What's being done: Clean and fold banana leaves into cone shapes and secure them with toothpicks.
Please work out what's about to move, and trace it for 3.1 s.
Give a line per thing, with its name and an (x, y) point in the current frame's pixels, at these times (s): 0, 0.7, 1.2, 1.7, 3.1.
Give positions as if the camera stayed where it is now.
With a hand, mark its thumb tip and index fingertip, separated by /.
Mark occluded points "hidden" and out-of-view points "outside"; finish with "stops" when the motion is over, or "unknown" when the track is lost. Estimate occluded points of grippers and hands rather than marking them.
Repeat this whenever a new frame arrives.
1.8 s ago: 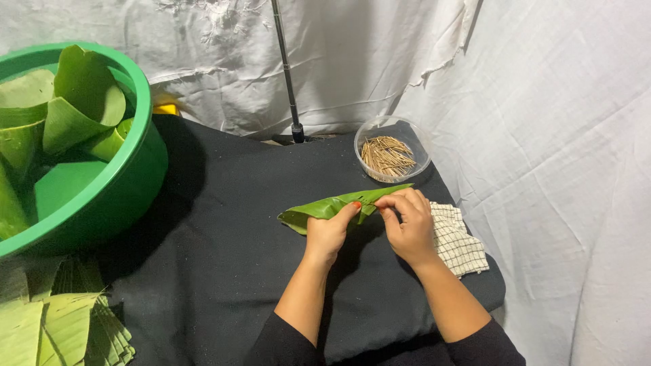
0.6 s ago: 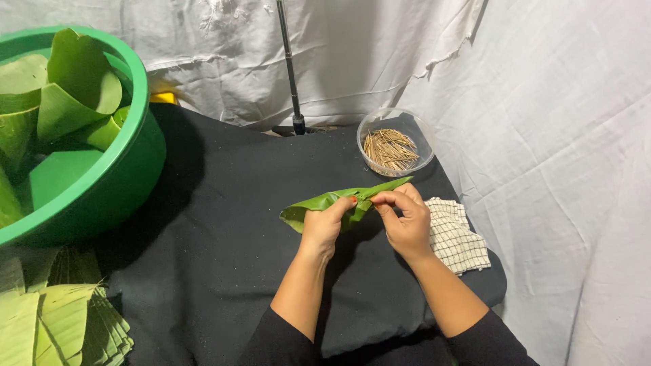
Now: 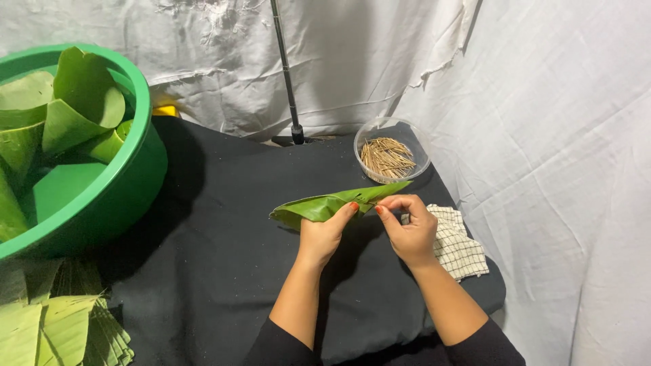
banana leaf cone: (337, 202) (336, 207) (353, 202) (353, 199) (397, 192)
left hand: (357, 208)/(352, 203) (362, 217)/(358, 212) (346, 205)/(348, 204) (345, 205)/(326, 189) (382, 244)/(369, 201)
right hand: (375, 206)/(387, 211) (403, 192)/(405, 190) (417, 189)/(413, 190) (420, 189)/(416, 193) (394, 215)/(393, 188)

